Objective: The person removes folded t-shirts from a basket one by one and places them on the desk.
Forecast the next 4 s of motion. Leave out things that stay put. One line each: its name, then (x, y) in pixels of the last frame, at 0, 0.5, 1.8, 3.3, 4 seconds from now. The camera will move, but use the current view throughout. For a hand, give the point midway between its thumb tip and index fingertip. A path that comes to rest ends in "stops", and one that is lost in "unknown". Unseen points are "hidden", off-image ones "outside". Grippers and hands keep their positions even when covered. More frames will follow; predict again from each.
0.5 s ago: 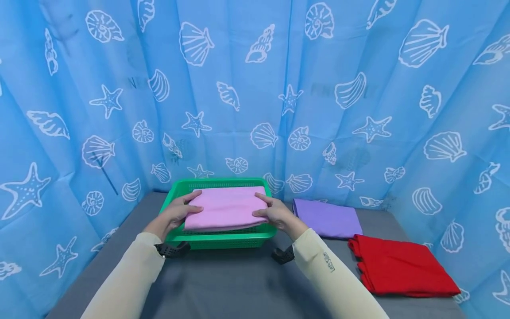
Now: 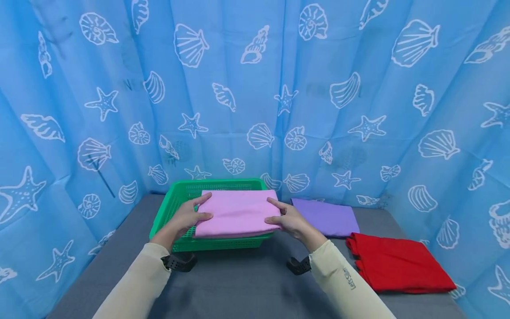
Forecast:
folded pink t-shirt: (237, 214) (250, 220) (279, 230) (327, 257) (326, 256)
left hand: (217, 204) (228, 210) (255, 218) (303, 245) (302, 245)
right hand: (271, 209) (283, 218) (313, 229) (362, 256) (358, 256)

